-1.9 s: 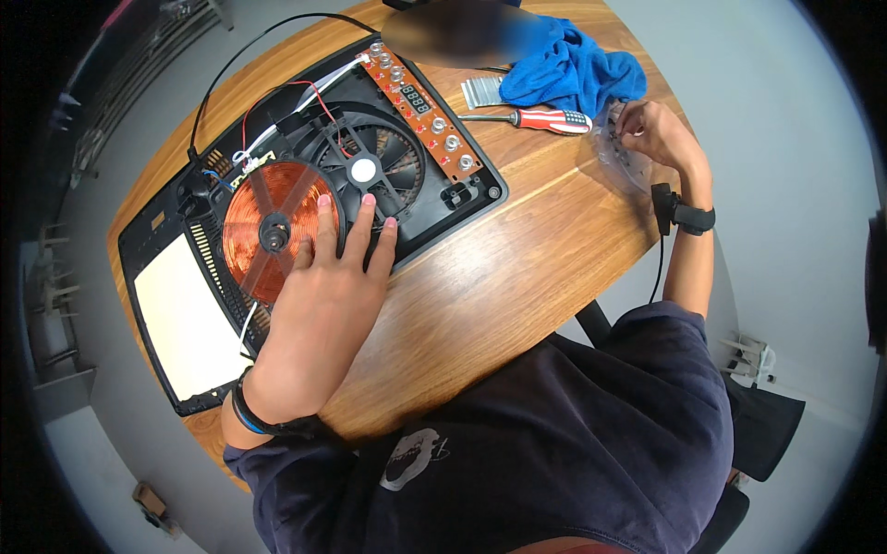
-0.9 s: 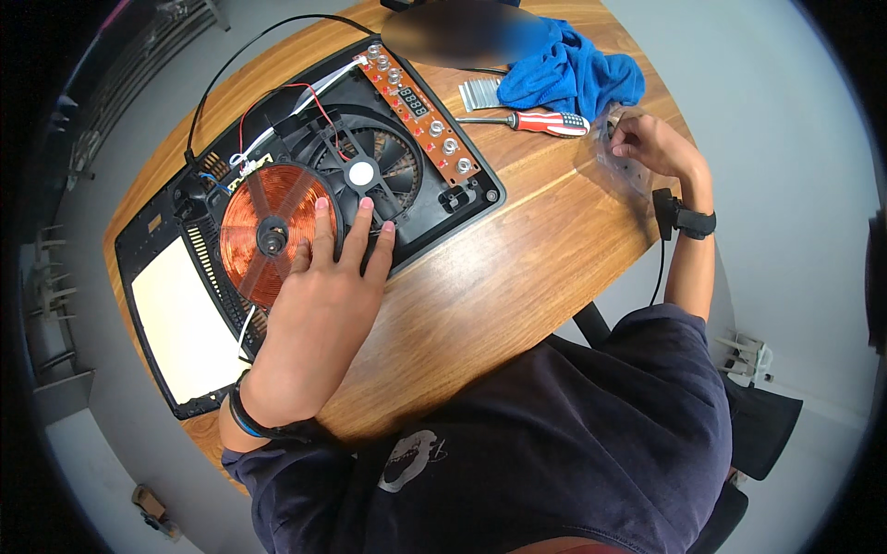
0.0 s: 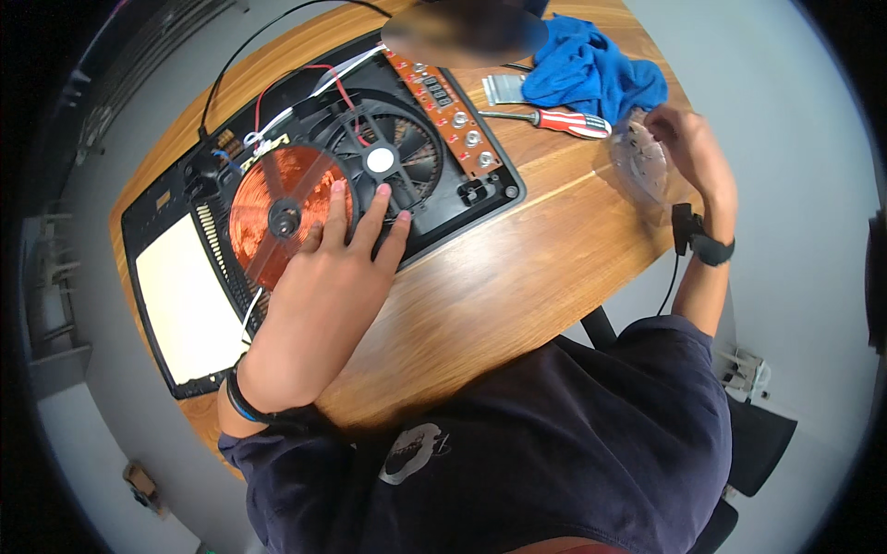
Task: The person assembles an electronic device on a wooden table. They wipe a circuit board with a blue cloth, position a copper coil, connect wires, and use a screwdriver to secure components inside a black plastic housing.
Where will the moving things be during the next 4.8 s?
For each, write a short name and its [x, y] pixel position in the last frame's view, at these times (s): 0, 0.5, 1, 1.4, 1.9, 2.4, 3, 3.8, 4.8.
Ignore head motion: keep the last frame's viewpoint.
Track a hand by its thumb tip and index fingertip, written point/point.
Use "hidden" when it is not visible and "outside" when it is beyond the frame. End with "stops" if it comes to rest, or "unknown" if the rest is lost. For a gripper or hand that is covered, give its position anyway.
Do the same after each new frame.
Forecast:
clear plastic tray: [639, 163] [639, 163] [639, 163] [639, 163] [639, 163] [639, 163] [639, 163] [659, 155] [602, 169]
small metal screw: hidden [434, 153] [387, 169] [388, 171] [379, 179] hidden hidden hidden hidden
left hand: [360, 268]/[391, 216] [387, 220]/[394, 155] [373, 179]/[377, 158] [374, 185]/[374, 162] [366, 188]/[357, 178] [378, 206]/[373, 190] [379, 270]/[381, 230] [386, 266]/[380, 230] [387, 268]/[383, 229]
right hand: [647, 130]/[645, 122] [451, 157]/[434, 127] [402, 172]/[405, 138] [396, 177]/[409, 146] [394, 182]/[393, 158] [433, 176]/[441, 162] [646, 150]/[648, 142] [642, 177]/[640, 154] [585, 181]/[557, 136]

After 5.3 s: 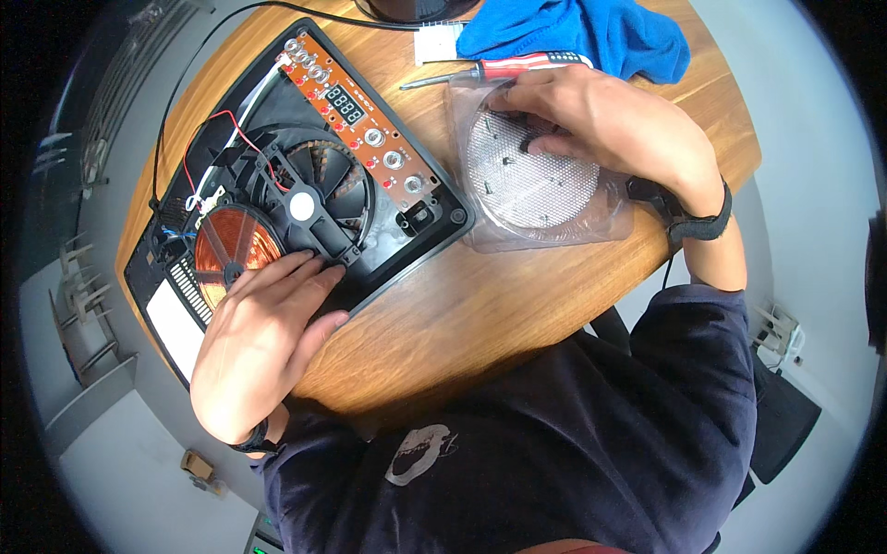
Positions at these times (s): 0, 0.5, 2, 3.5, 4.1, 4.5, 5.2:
clear plastic tray: [535, 163] [525, 160] [533, 172] [483, 211] [540, 180] [625, 149] [670, 135]
left hand: [336, 322]/[328, 270] [335, 342]/[331, 273] [332, 339]/[332, 288] [308, 291]/[299, 282] [310, 293]/[305, 290] stops
right hand: [539, 137]/[497, 97] [547, 137]/[494, 114] [563, 138]/[551, 127] [492, 213]/[470, 165] [537, 179]/[527, 133] [627, 151]/[604, 109] [630, 97]/[611, 53]

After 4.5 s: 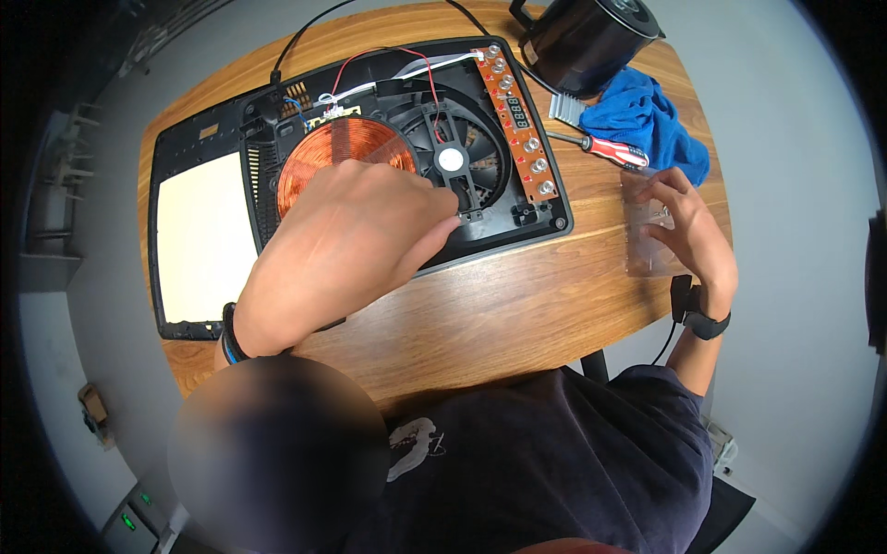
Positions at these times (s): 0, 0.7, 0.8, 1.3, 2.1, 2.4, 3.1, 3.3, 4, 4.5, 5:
clear plastic tray: [654, 224] [681, 224] [676, 233] stops
flag-patterned screwdriver: [601, 148] [601, 148] [601, 168] [601, 117] [531, 132] [533, 130] [530, 125] [529, 126] [530, 139] [555, 171] [533, 202]
small metal screw: hidden hidden hidden hidden [423, 147] [424, 146] [429, 148] [426, 148] [420, 155] [469, 186] [469, 217]
left hand: [441, 224]/[423, 223] [442, 223]/[426, 221] [440, 222]/[425, 221] [423, 173]/[415, 166] [408, 165]/[399, 163] [406, 156]/[400, 143] [402, 159]/[406, 142] [403, 160]/[404, 142] [406, 165]/[406, 145] [419, 272]/[454, 213] [397, 268]/[449, 220]
right hand: [648, 231]/[644, 197] [659, 197]/[658, 164] [627, 189]/[625, 159] [613, 144]/[615, 114] [548, 159]/[542, 122] [550, 159]/[545, 122] [548, 150]/[540, 113] [549, 151]/[542, 114] [544, 167]/[537, 128] [593, 189]/[583, 154] [599, 205]/[584, 173]

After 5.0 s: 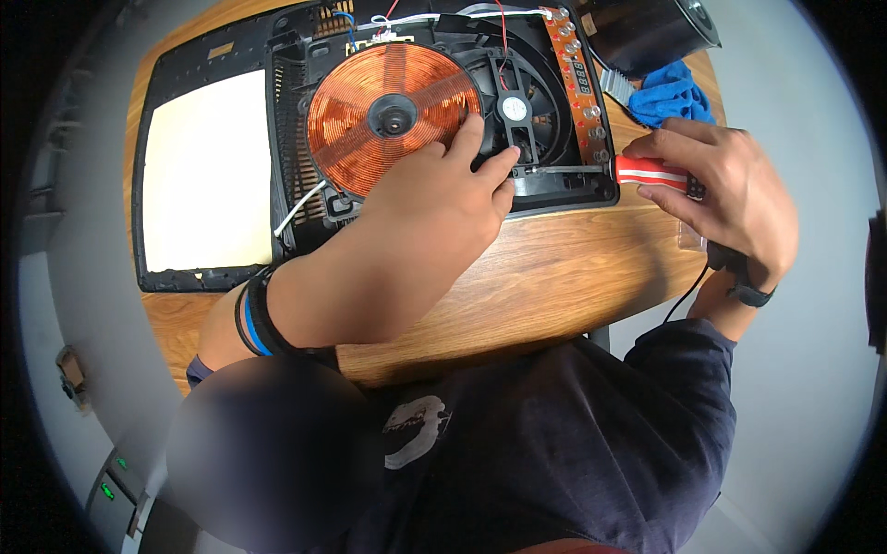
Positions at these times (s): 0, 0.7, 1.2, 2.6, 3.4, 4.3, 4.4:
flag-patterned screwdriver: [624, 169] [594, 150] [601, 159] [605, 154] [607, 156] [601, 166] [601, 167]
left hand: [430, 215]/[493, 171] [441, 222]/[505, 161] [444, 216]/[497, 161] [454, 221]/[516, 164] stops
right hand: [652, 186]/[645, 151] [633, 172]/[615, 135] [648, 181]/[644, 121] [645, 192]/[631, 113] [656, 197]/[639, 126] [641, 202]/[645, 138] [640, 207]/[644, 138]

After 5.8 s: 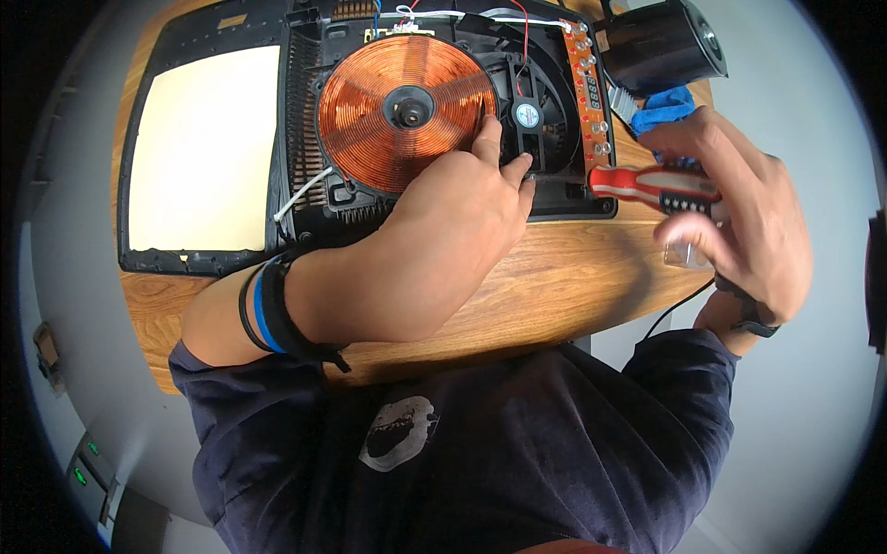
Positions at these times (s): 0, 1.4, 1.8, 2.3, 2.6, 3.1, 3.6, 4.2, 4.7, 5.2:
flag-patterned screwdriver: [624, 183] [653, 131] [626, 166] stops
round copper coil: [409, 109] [409, 109] [409, 109] [409, 109] [403, 107] [408, 107] [397, 107] [387, 103] stops
left hand: [453, 220]/[522, 169] [455, 218]/[514, 171] [442, 212]/[492, 191] [403, 214]/[475, 154] [337, 178]/[408, 73] [339, 175]/[404, 59] [335, 191]/[385, 72] [322, 186]/[379, 72] stops
right hand: [649, 232]/[659, 153] [665, 151]/[678, 132] [606, 179]/[609, 142] [625, 166]/[617, 150] [628, 169]/[627, 141] [496, 155]/[485, 90] [622, 156]/[632, 147] [656, 239]/[650, 228] [655, 246]/[662, 216] [648, 219]/[653, 202]

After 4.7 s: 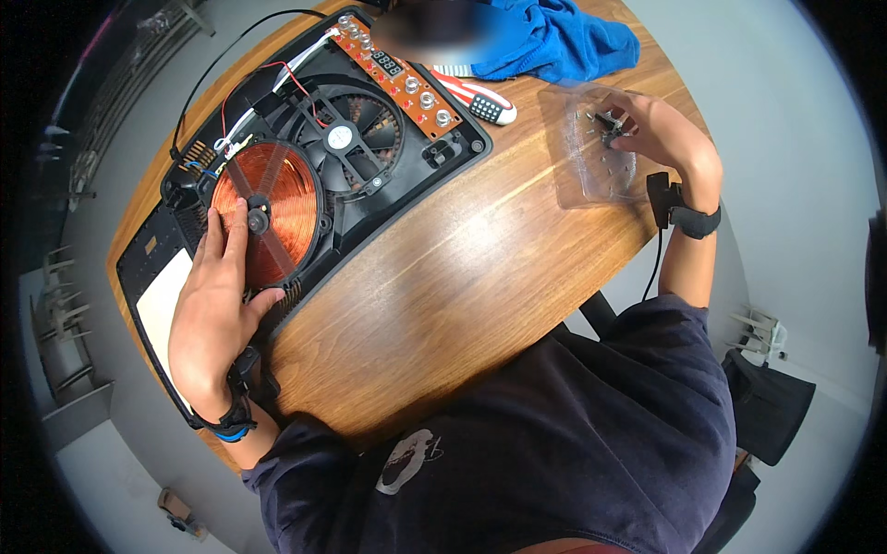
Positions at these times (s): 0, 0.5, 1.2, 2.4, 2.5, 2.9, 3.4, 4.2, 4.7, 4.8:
clear plastic tray: [596, 147] [596, 147] [596, 147] [596, 147] [596, 147] [596, 147] [596, 147] [570, 155] stops
right hand: [620, 138]/[604, 104] [594, 117]/[585, 97] [610, 133]/[608, 121] [625, 132]/[618, 119] [624, 130]/[615, 119] [615, 120]/[622, 113] [616, 134]/[619, 119] [573, 143]/[551, 118] [570, 134]/[535, 106] [566, 136]/[529, 112]

